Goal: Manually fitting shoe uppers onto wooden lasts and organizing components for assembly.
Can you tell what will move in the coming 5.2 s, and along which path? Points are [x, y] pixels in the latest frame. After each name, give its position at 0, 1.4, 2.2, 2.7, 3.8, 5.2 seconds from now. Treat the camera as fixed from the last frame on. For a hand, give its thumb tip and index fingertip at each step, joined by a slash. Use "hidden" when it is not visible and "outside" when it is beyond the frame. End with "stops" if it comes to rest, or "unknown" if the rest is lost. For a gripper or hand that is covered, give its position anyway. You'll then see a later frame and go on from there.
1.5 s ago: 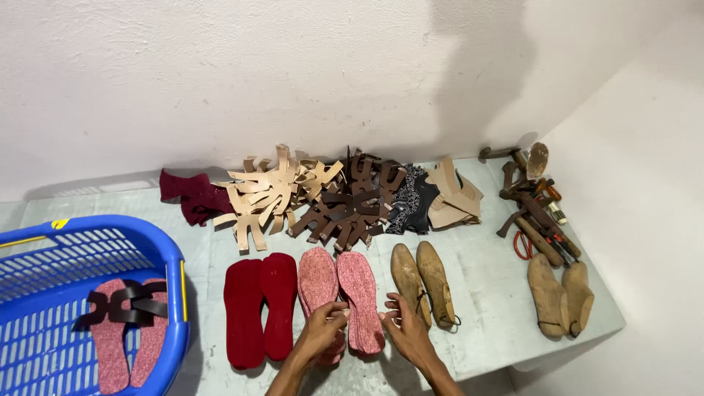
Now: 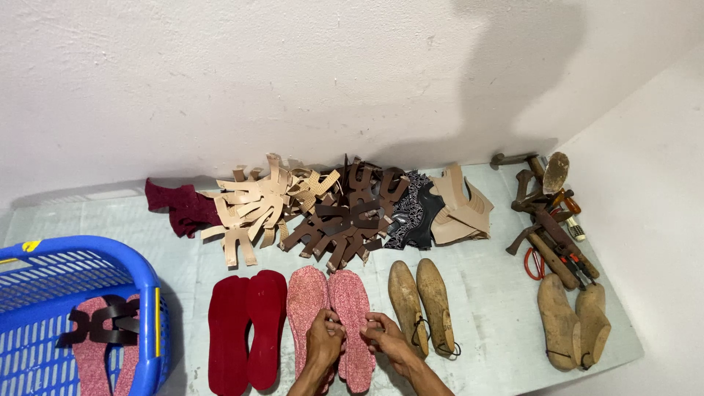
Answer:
pink speckled insole: [352, 328] [390, 338] [404, 333] [400, 326] [364, 329] [341, 325]
wooden shoe last: [436, 307] [436, 307] [443, 310] [443, 308] [391, 318] [383, 334]
left hand: [343, 328]/[337, 320] [386, 342]/[381, 337] [399, 337]/[392, 337] [394, 332]/[386, 330] [400, 369]/[347, 304] outside/[329, 307]
right hand: [360, 329]/[365, 319] [446, 340]/[453, 329] [446, 333]/[467, 312] [454, 342]/[458, 313] [399, 362]/[408, 315] outside/[416, 353]

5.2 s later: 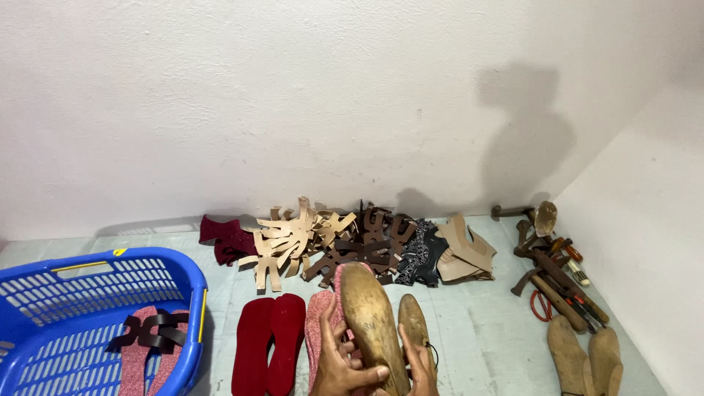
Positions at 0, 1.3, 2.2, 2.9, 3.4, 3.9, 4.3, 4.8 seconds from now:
pink speckled insole: [339, 311] hidden [318, 315] [318, 324] [389, 322] [408, 318] [377, 299] [347, 281]
wooden shoe last: [373, 327] [338, 314] [355, 331] [353, 333] [413, 342] [432, 349] [411, 315] [366, 297]
left hand: [383, 364]/[330, 295] [332, 324]/[294, 304] [336, 336]/[332, 303] [352, 357]/[311, 321] unknown
right hand: outside/[403, 350] [394, 373]/[400, 365] [402, 362]/[405, 361] [426, 349]/[423, 351] [424, 340]/[423, 314] [442, 330]/[438, 312] [427, 298]/[422, 289] [383, 267]/[388, 258]

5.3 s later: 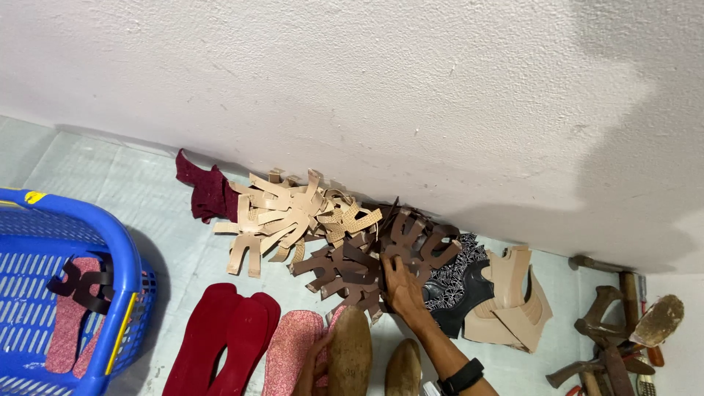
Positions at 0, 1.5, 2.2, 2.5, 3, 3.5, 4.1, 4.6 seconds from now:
pink speckled insole: hidden [334, 370] [332, 354] [334, 348] [339, 362] outside outside [332, 384]
dark brown leather upper: hidden [424, 294] [400, 311] [401, 307] [408, 335] outside outside outside
right hand: [388, 290]/[386, 254] [436, 306]/[445, 282] [392, 323]/[403, 296] [393, 322]/[403, 295] [428, 327]/[421, 330] outside/[464, 389] outside outside

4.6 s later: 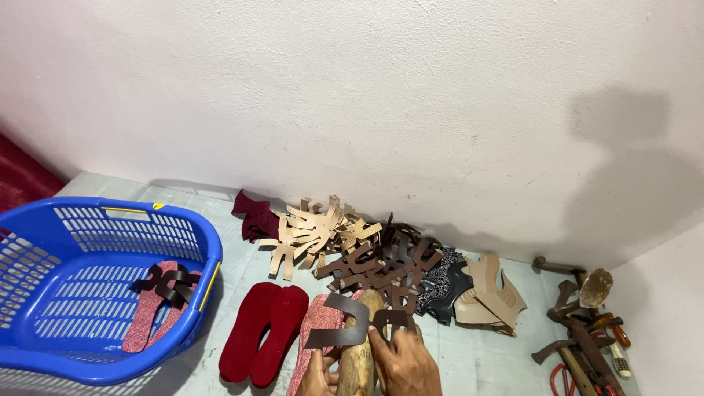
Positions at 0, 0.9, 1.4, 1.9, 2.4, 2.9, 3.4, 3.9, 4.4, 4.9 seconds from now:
pink speckled insole: [356, 299] [367, 307] [370, 298] [373, 298] [368, 303] [370, 311] [371, 314] [374, 300] [379, 306] [399, 322]
wooden shoe last: [359, 356] [362, 362] [363, 354] [366, 352] [364, 356] [370, 362] [370, 362] [369, 352] [374, 355] [394, 363]
dark brown leather upper: [357, 323] [363, 332] [366, 332] [369, 342] [364, 348] [366, 357] [368, 359] [372, 344] [375, 347] [387, 358]
left hand: [355, 378]/[326, 333] [350, 379]/[331, 318] [351, 369]/[344, 315] [344, 370]/[345, 321] [340, 369]/[340, 323] [342, 371]/[346, 327] [344, 374]/[350, 329] [343, 369]/[349, 316] [345, 368]/[356, 322] [361, 379]/[374, 339]
right hand: [378, 353]/[372, 328] [376, 345]/[376, 319] [378, 335]/[404, 294] [402, 325]/[405, 321] [410, 327]/[406, 327] [403, 337]/[397, 336] [399, 338]/[391, 337] [405, 337]/[400, 326] [401, 345]/[397, 326] [387, 331]/[375, 305]

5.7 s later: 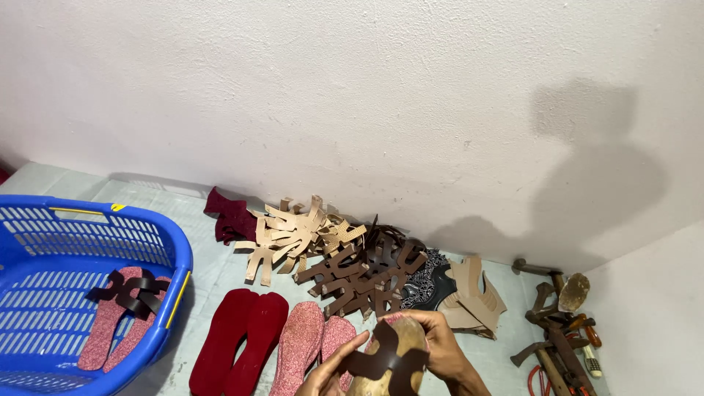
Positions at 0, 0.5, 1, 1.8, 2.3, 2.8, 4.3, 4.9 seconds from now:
pink speckled insole: [394, 318] [386, 310] [393, 313] [380, 322] [369, 312] [375, 299] [360, 295] [357, 293]
wooden shoe last: [388, 369] [381, 364] [382, 366] [378, 373] [369, 366] [358, 349] [363, 349] [366, 345]
dark brown leather upper: [391, 361] [377, 345] [377, 342] [372, 350] [366, 343] [359, 329] [367, 327] [367, 324]
left hand: [353, 382]/[357, 334] [361, 385]/[356, 321] [362, 386]/[360, 320] [363, 392]/[354, 326] outside/[342, 320] [338, 382]/[330, 311] [375, 388]/[341, 299] [380, 386]/[342, 298]
right hand: [395, 348]/[387, 325] [387, 353]/[383, 307] [381, 350]/[382, 323] [375, 355]/[376, 327] [378, 355]/[377, 314] [398, 350]/[394, 342] [378, 346]/[377, 330] [370, 364]/[385, 321]

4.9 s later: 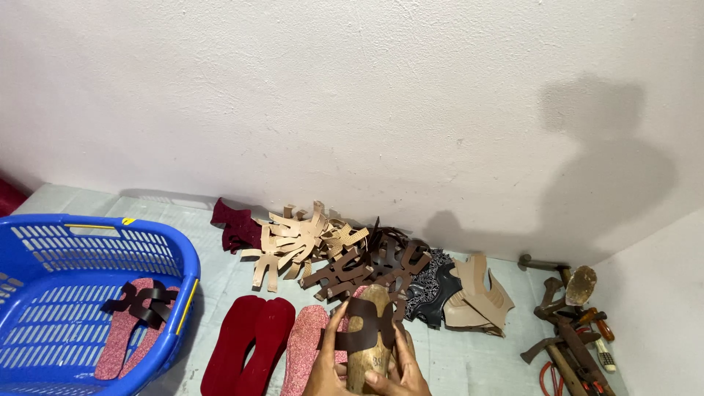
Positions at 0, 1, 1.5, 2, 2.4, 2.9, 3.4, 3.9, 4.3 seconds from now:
pink speckled insole: [357, 295] [365, 303] [361, 311] [361, 315] [359, 311] [337, 329] [341, 331] stops
wooden shoe last: [368, 345] [385, 349] [381, 351] [382, 354] [381, 353] [371, 359] [368, 370] stops
dark brown leather upper: [368, 324] [380, 333] [379, 339] [378, 343] [378, 340] [369, 347] [366, 362] stops
left hand: [382, 385]/[342, 300] [350, 362]/[351, 320] [350, 359]/[352, 336] [350, 359]/[352, 333] [348, 354]/[350, 333] [359, 375]/[335, 328] [358, 389]/[347, 317] [357, 390]/[352, 330] [366, 373]/[352, 323]
right hand: [374, 364]/[388, 322] [391, 372]/[393, 323] [398, 379]/[392, 329] [400, 381]/[391, 333] [393, 380]/[392, 326] [373, 383]/[387, 326] outside/[379, 321] [371, 394]/[377, 330] [366, 392]/[380, 324]

